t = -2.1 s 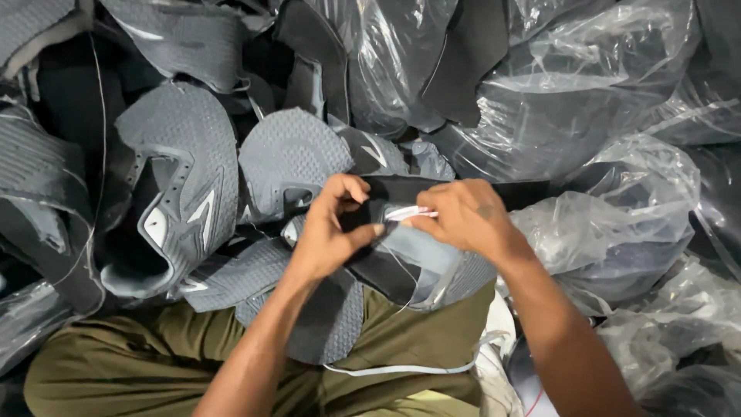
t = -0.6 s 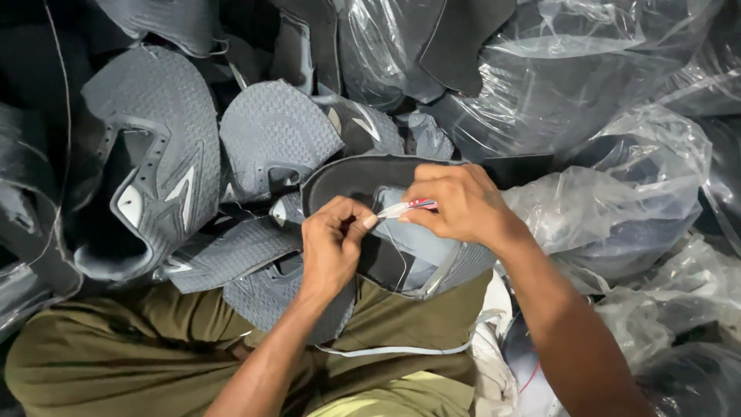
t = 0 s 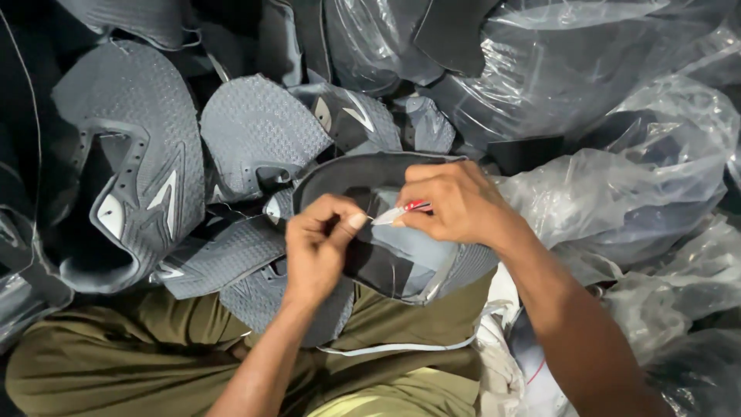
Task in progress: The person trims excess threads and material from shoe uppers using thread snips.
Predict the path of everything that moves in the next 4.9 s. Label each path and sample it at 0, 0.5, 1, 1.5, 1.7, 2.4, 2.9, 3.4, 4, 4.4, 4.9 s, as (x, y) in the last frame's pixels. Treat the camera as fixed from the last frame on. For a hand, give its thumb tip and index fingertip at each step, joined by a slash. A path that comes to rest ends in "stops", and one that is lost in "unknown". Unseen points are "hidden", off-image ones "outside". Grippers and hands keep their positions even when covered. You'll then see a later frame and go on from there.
red-handled thread snips: (405, 210) (428, 195) (456, 188) (436, 199) (429, 215) (389, 265) (378, 286) (372, 291) (443, 229) (469, 225) hidden
grey knit shoe upper: (391, 232) (385, 224) (391, 210) (387, 215) (389, 214) (383, 210) (385, 207) (386, 207) (397, 216) (400, 217) (426, 180)
left hand: (359, 217)/(356, 218) (119, 307)/(94, 300) (384, 294)/(379, 278) (325, 283)/(331, 291) (319, 273)/(336, 271) (361, 291)/(365, 302) (356, 311)/(352, 307) (361, 312)/(351, 307) (193, 324)/(135, 312) (381, 262)/(376, 244) (419, 260)/(426, 212)
right hand: (398, 224)/(406, 206) (415, 218)/(416, 180) (435, 203)/(442, 171) (420, 216)/(426, 181) (420, 229)/(420, 197) (393, 282)/(386, 245) (388, 302)/(390, 275) (380, 302)/(389, 280) (435, 255)/(436, 222) (456, 256)/(456, 216) outside

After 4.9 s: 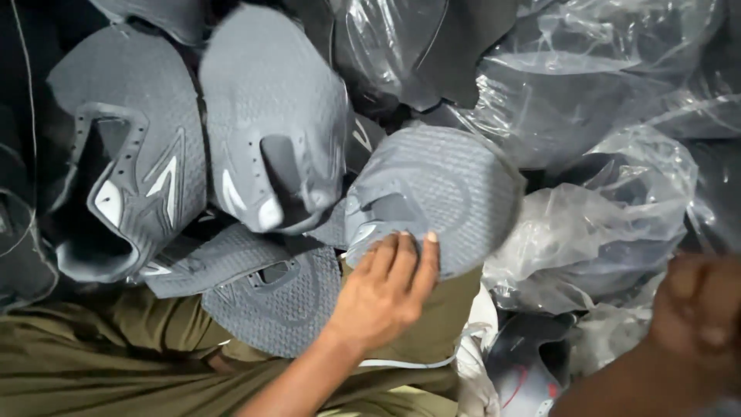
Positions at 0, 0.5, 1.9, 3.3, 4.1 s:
red-handled thread snips: hidden hidden (426, 210) (429, 239) (431, 228)
grey knit shoe upper: (431, 199) (387, 216) (393, 214) (385, 219) (382, 221)
left hand: (419, 277)/(431, 231) (431, 274)/(425, 243) (410, 259)/(385, 181) (380, 249)/(379, 244) (380, 256)/(379, 246)
right hand: outside/(730, 325) (425, 188)/(428, 179) (420, 221)/(425, 201) (421, 249)/(430, 226) (423, 238)/(431, 216)

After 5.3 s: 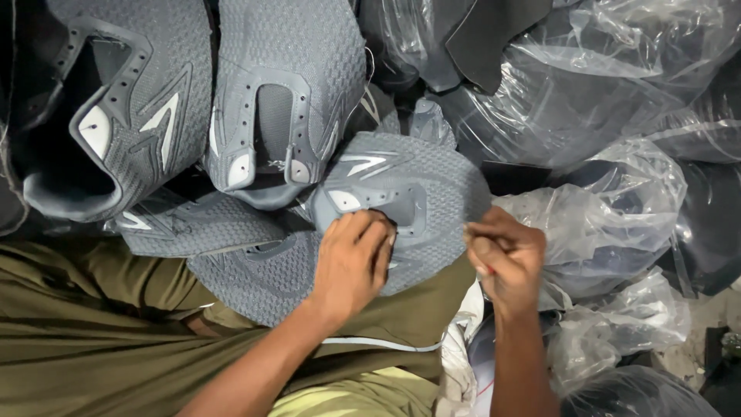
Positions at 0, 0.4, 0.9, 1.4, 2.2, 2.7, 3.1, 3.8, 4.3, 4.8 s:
red-handled thread snips: (486, 264) (465, 224) (457, 216) (451, 215) (446, 216) (479, 225) (449, 277) (670, 268) (597, 239) (528, 204)
grey knit shoe upper: (399, 206) (403, 207) (398, 204) (396, 208) (395, 212) (395, 212) (398, 210) (518, 204) (465, 222) (438, 230)
left hand: (390, 241)/(391, 231) (391, 240)/(390, 230) (405, 207)/(418, 182) (405, 185)/(408, 172) (400, 201)/(407, 191) (380, 171)/(376, 171) (337, 172)/(336, 174) (323, 181)/(300, 143) (407, 222)/(417, 193) (380, 212)/(398, 204)
right hand: (473, 241)/(468, 224) (449, 233)/(465, 209) (446, 221)/(459, 204) (438, 218)/(454, 199) (430, 219)/(443, 206) (463, 237)/(474, 215) (423, 281)/(440, 281) (596, 258)/(623, 266) (560, 236)/(565, 232) (523, 213)/(504, 202)

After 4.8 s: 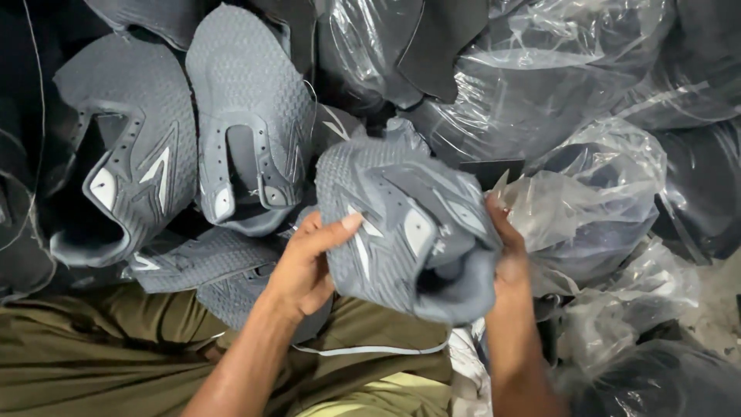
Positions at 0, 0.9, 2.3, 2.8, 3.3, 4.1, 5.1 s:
red-handled thread snips: (498, 195) (549, 230) (550, 238) (558, 244) (538, 230) (571, 260) (495, 250)
grey knit shoe upper: (408, 229) (454, 212) (453, 217) (454, 217) (433, 223) (408, 258) (416, 221)
left hand: (349, 220)/(370, 213) (377, 206)/(390, 204) (382, 272)/(346, 214) (390, 240)/(383, 217) (375, 247)/(384, 220) (354, 221)/(360, 198) (386, 245)/(395, 254)
right hand: (495, 203)/(477, 197) (527, 229)/(533, 239) (523, 239)/(535, 241) (530, 243)/(536, 239) (519, 239)/(520, 236) (528, 249)/(519, 233) (466, 247)/(483, 263)

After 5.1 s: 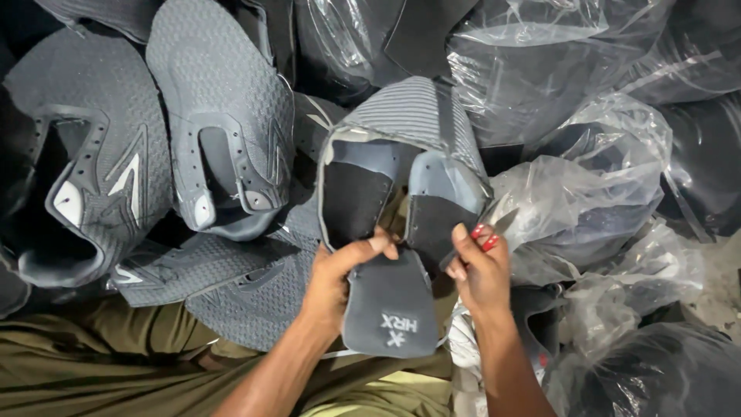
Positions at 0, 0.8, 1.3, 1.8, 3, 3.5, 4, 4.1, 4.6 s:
red-handled thread snips: (490, 233) (509, 205) (469, 234) (451, 235) (439, 258) (432, 264) stops
grey knit shoe upper: (403, 208) (440, 254) (438, 250) (444, 252) (375, 177) (368, 179) stops
left hand: (372, 237)/(382, 245) (423, 294)/(417, 239) (428, 288)/(412, 228) (430, 288)/(410, 224) (359, 272)/(361, 198) (354, 276)/(360, 207) (355, 276)/(361, 211) (355, 275)/(360, 210) (349, 276)/(354, 208)
right hand: (459, 231)/(477, 247) (477, 195)/(492, 175) (440, 248)/(458, 214) (434, 233)/(451, 222) (444, 268)/(441, 266) (430, 274)/(425, 271) (424, 278)/(435, 273) (424, 275)/(434, 273) (432, 273)/(430, 270)

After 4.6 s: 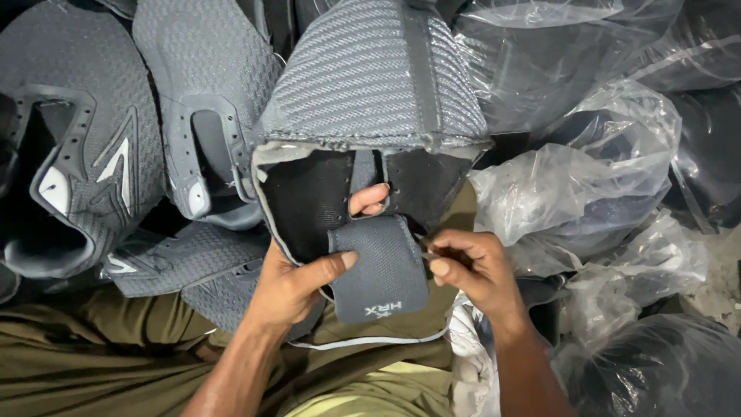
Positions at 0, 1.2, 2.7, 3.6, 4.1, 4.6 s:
red-handled thread snips: (431, 251) (506, 205) (551, 234) (552, 195) (512, 196) (511, 187)
grey knit shoe upper: (370, 164) (381, 203) (403, 238) (392, 236) stops
left hand: (351, 264)/(357, 193) (358, 268)/(379, 209) (375, 304)/(393, 250) (361, 265)/(368, 243) (352, 266)/(358, 243) (348, 241)/(340, 214)
right hand: (436, 263)/(432, 259) (472, 212)/(486, 198) (503, 213)/(491, 196) (525, 179)/(516, 165) (470, 186)/(476, 186) (482, 182)/(483, 180)

